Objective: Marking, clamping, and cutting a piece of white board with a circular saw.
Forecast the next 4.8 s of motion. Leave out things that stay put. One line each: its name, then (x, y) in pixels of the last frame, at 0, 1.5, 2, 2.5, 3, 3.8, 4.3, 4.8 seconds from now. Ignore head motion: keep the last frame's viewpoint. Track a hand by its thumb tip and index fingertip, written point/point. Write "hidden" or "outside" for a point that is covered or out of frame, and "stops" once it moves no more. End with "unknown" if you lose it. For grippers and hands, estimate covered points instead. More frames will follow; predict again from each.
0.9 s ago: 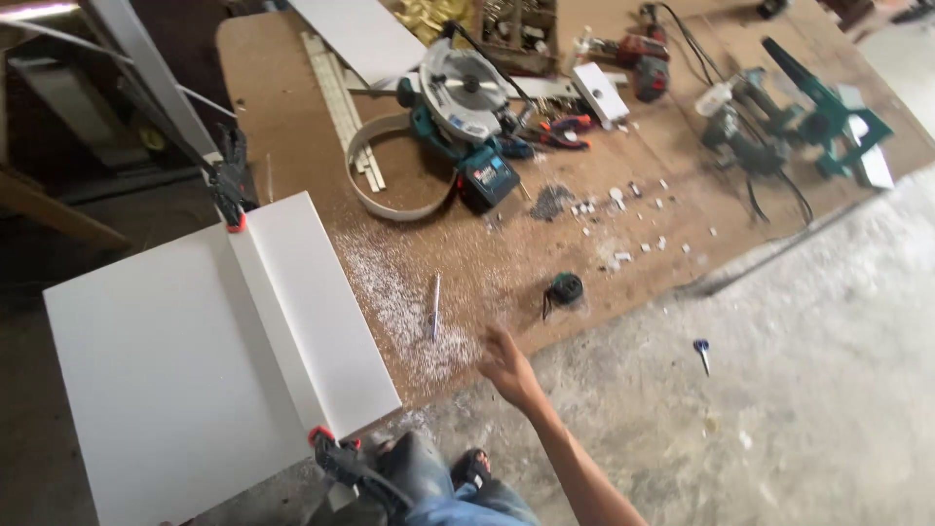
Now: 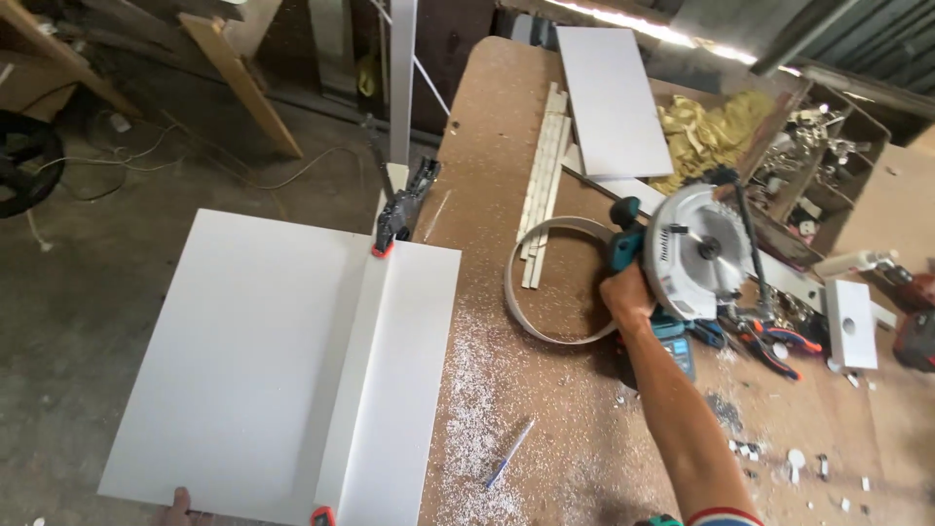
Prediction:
teal and silver circular saw: (676, 270) hidden outside outside outside outside outside outside
left hand: (180, 479)/(179, 474) (178, 375)/(176, 371) (180, 382)/(185, 374) (185, 362)/(189, 355) (184, 373)/(188, 364) (188, 368)/(194, 357) (190, 366)/(193, 355) (201, 348)/(191, 350)

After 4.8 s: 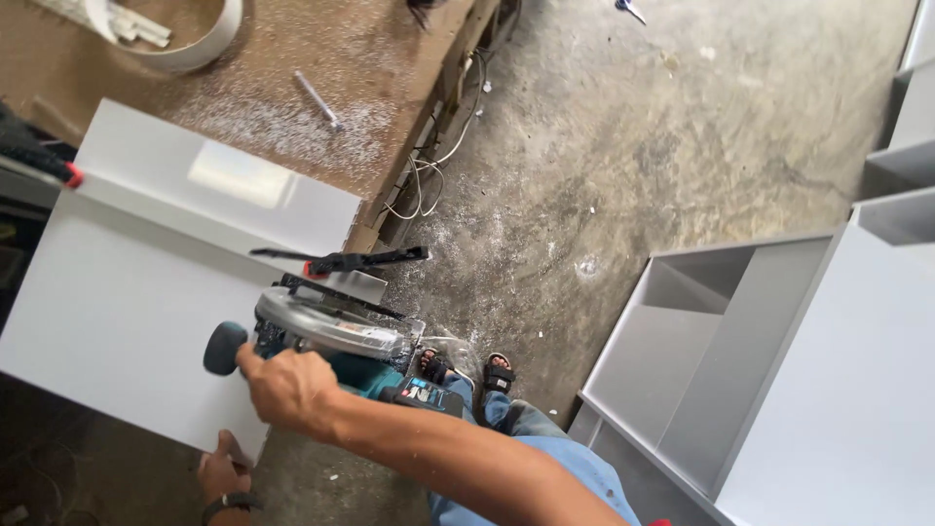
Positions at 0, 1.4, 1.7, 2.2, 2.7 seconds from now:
teal and silver circular saw: (333, 348) (245, 389) (219, 388) (149, 383) (82, 368)
left hand: (223, 428)/(226, 440) (267, 455)/(265, 452) (276, 466)/(273, 458) (273, 476)/(267, 464) (265, 483)/(252, 467)
right hand: (265, 380)/(248, 347) (187, 402)/(176, 368) (163, 400)/(149, 357) (84, 392)/(75, 349) (11, 376)/outside

